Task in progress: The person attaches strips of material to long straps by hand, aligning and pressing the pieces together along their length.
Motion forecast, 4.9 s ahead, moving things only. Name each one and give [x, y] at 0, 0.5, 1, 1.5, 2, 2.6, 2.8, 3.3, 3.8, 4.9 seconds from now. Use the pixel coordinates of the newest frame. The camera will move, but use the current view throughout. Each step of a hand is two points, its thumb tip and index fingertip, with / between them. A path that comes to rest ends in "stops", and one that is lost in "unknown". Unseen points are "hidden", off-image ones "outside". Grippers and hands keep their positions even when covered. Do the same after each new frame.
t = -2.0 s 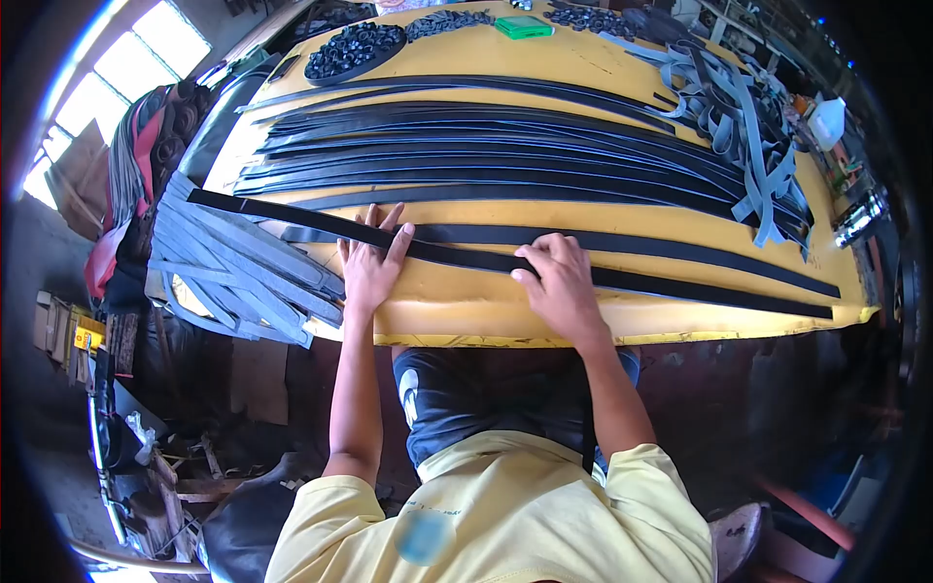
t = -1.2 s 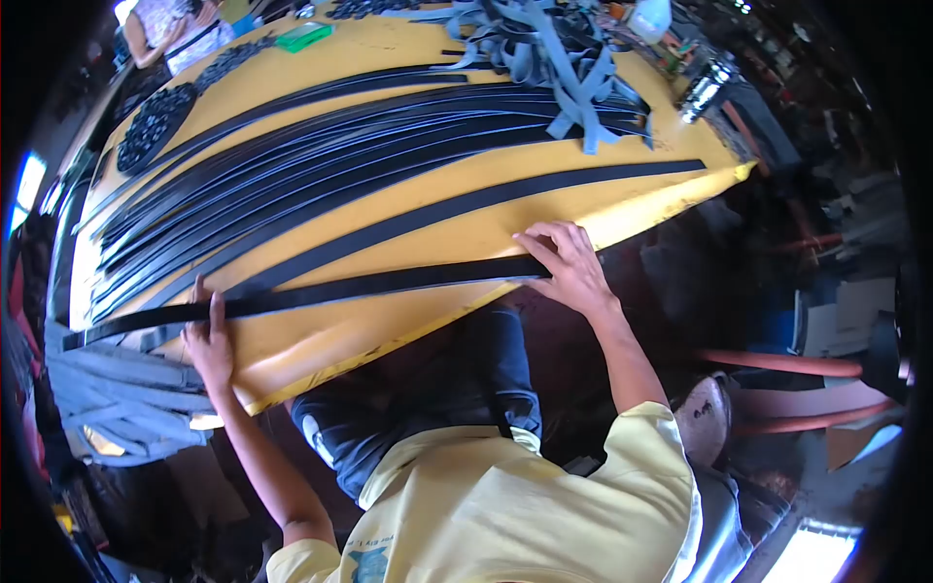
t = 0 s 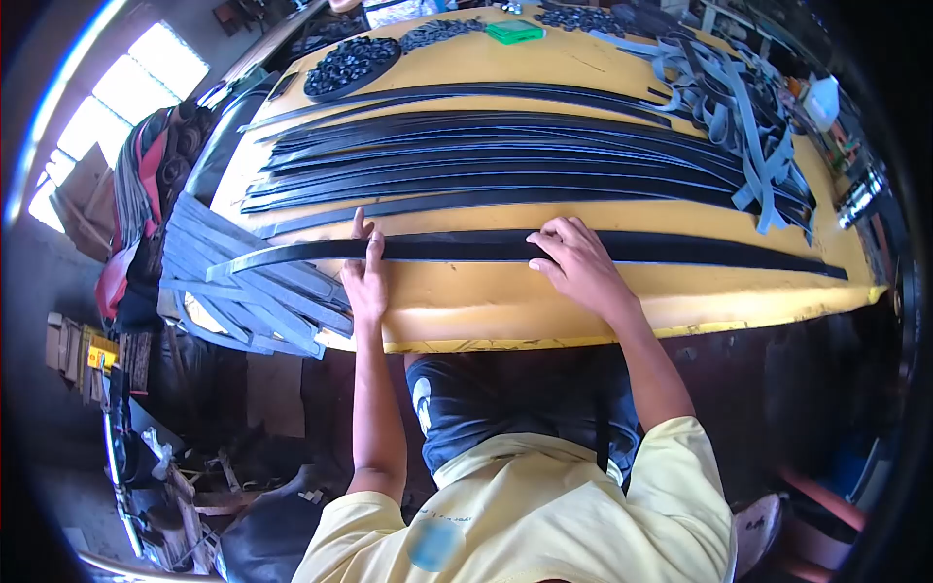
long black strap with grey underside: [474, 251] [462, 257] [454, 261] [459, 257] [451, 257] [446, 259] [444, 257] [433, 257] [432, 258] [388, 243]
left hand: [374, 236]/[358, 213] [408, 240]/[385, 213] [413, 243]/[390, 214] [417, 242]/[389, 213] [423, 244]/[393, 212] stops
right hand: [534, 265]/[535, 239] [502, 269]/[502, 248] [473, 275]/[474, 250] [549, 269]/[549, 250] [478, 268]/[479, 249] [584, 274]/[588, 254] [571, 272]/[575, 251] [503, 269]/[506, 251] [588, 275]/[592, 252] [497, 270]/[501, 253]

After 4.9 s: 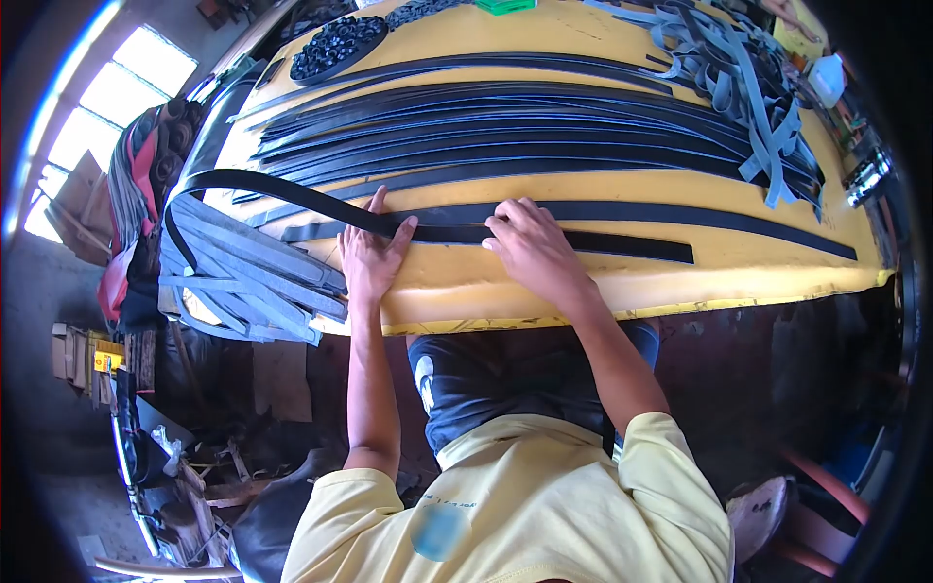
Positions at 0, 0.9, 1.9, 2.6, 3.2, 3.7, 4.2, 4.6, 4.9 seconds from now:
long black strap with grey underside: [376, 223] [358, 217] [313, 181] [367, 229] [417, 228] [425, 231] [430, 234] [435, 230] [438, 229]
left hand: [415, 223]/[382, 190] [411, 221]/[381, 192] [421, 228]/[375, 191] [397, 221]/[361, 195] [402, 218]/[362, 190] [407, 222]/[372, 191] [399, 219]/[356, 195] [403, 218]/[353, 199] [392, 218]/[353, 206]
right hand: [491, 246]/[495, 228] [563, 248]/[562, 227] [493, 245]/[494, 231] [624, 254]/[621, 233] [724, 248]/[721, 232] [473, 250]/[475, 218] [500, 245]/[498, 229] [576, 246]/[571, 224] [574, 246]/[572, 225]

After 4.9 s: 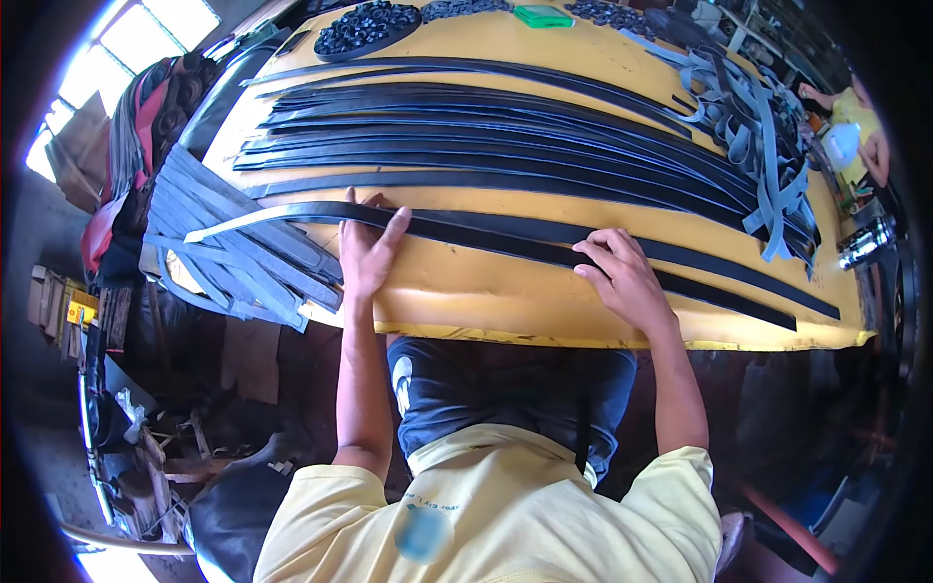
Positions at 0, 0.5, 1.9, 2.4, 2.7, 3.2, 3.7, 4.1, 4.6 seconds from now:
long black strap with grey underside: [449, 233] [487, 241] [508, 264] [643, 299] [551, 280] [525, 260] [518, 255] [497, 252] [503, 262]
left hand: [403, 214]/[361, 194] [333, 231]/[335, 201] [453, 231]/[507, 178] [584, 376]/[601, 284] [590, 347]/[623, 285] [581, 364]/[617, 306] [581, 364]/[617, 321] [572, 360]/[598, 318] [546, 354]/[572, 306]
right hand: [581, 272]/[581, 251] [582, 275]/[583, 254] [769, 303]/[699, 285] [640, 347]/[621, 348] [638, 347]/[631, 333] [637, 350]/[641, 320] [631, 321]/[618, 310] [653, 308]/[642, 308] [625, 336]/[617, 301]

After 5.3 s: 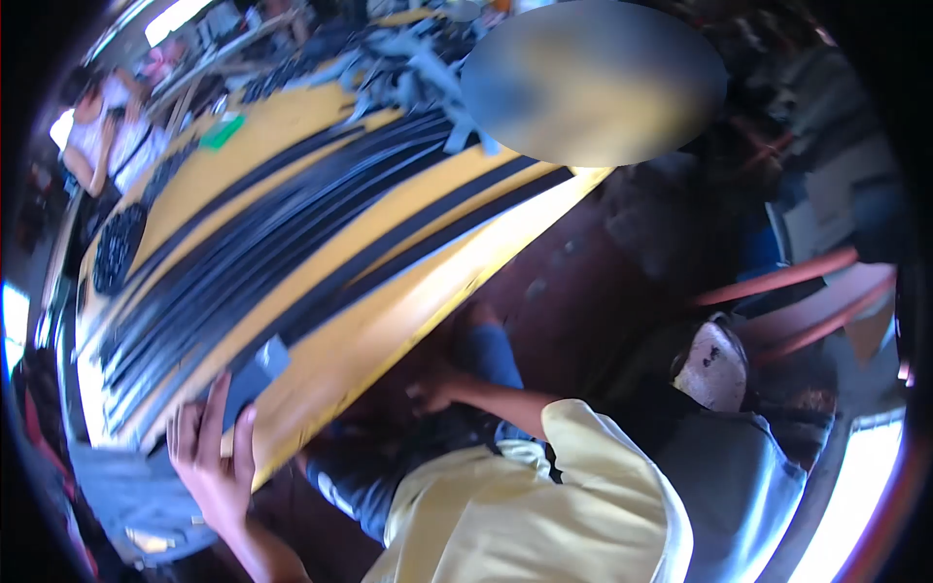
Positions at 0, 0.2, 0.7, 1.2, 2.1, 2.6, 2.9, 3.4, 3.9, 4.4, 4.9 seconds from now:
long black strap with grey underside: [277, 340] [260, 345] [245, 360] [243, 370] [256, 369] [252, 365] [253, 368] [249, 365] [258, 364] [256, 363] [238, 370]
left hand: [245, 413]/[219, 377] [242, 417]/[213, 382] [273, 433]/[242, 395] [311, 480]/[284, 441] [261, 464]/[250, 450] [240, 491]/[238, 447] [239, 498]/[240, 453] [243, 503]/[239, 476] [248, 518]/[241, 490] [245, 522]/[249, 486] [256, 508]/[245, 488]
right hand: [419, 407]/[418, 392] [442, 343]/[444, 319] [408, 431]/[390, 420] [340, 453]/[345, 459] [262, 464]/[289, 467] [247, 477]/[279, 478] [245, 483]/[285, 476] [232, 489]/[276, 483] [234, 499]/[279, 492] [245, 510]/[284, 485] [241, 502]/[281, 491]

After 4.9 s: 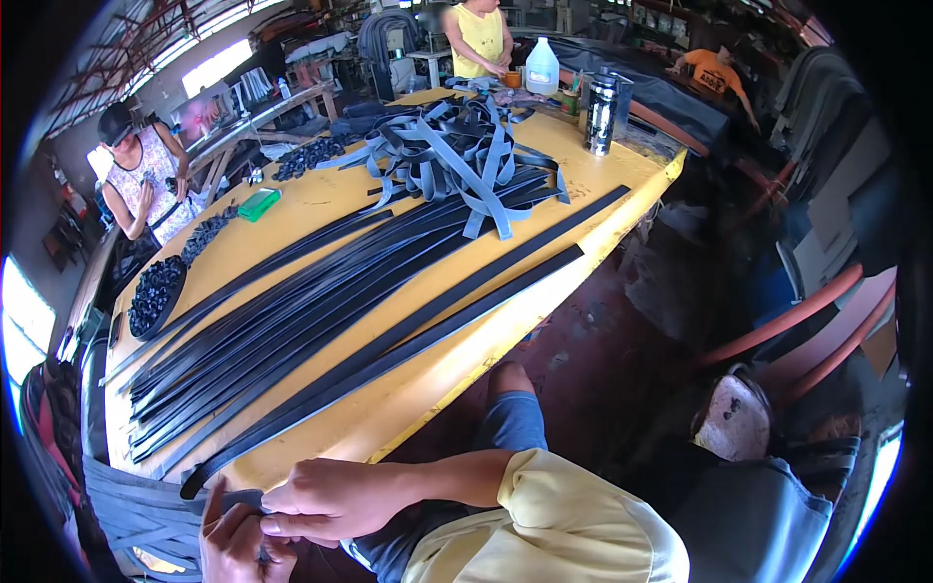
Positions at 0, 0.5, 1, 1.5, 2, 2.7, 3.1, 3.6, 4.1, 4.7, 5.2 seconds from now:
long black strap with grey underside: [280, 423] [274, 424] [214, 468] [273, 430] [269, 429] [268, 431] [267, 428] [266, 426] [264, 426] [264, 426] [257, 431]
left hand: [283, 535]/[276, 518] [268, 518]/[270, 535] [258, 515]/[263, 529] [311, 556]/[304, 554] outside outside/[289, 577] outside/[284, 580] outside/[280, 579] outside outside/[283, 571] [239, 538]/[235, 525]
right hand: [272, 527]/[307, 524] [266, 519]/[300, 528] [252, 495]/[286, 516] [279, 553]/[314, 566] outside/[345, 578] outside/[317, 570] outside outside outside outside [237, 539]/[280, 528]

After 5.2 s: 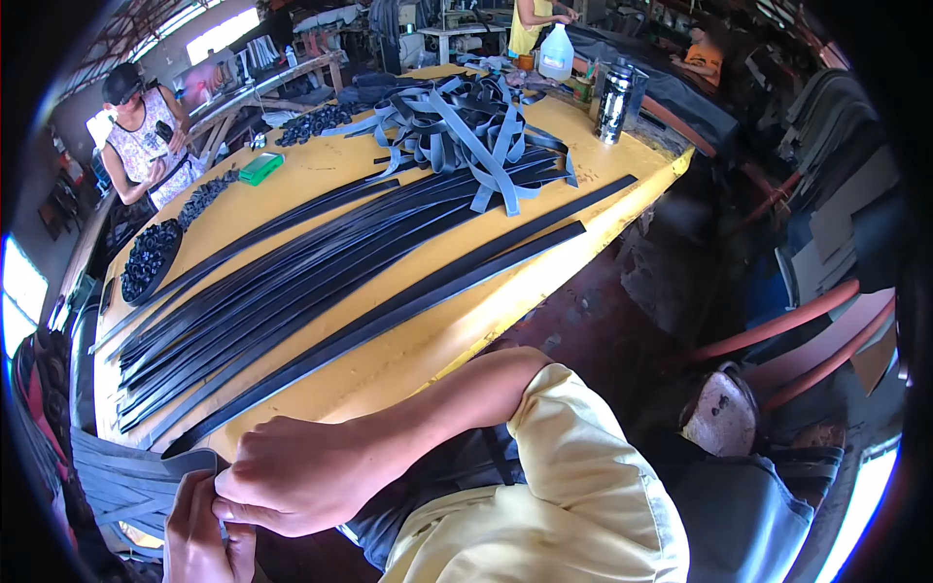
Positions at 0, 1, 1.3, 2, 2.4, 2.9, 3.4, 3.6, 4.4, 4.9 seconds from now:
left hand: [235, 513]/[230, 498] [244, 522]/[228, 530] [230, 521]/[220, 526] [284, 526]/[268, 519] [285, 545]/[273, 542] [286, 577]/[268, 573] [262, 575]/outside [268, 572]/[264, 581] [254, 561]/outside [245, 565]/[248, 582]
right hand: [233, 513]/[278, 500] [278, 511]/[294, 494] [262, 507]/[285, 492] [253, 542]/[297, 527] [269, 557]/[303, 537] outside/[297, 561] outside/[299, 577] [262, 580]/[294, 578] [268, 566]/[320, 564] [304, 531]/[332, 529]

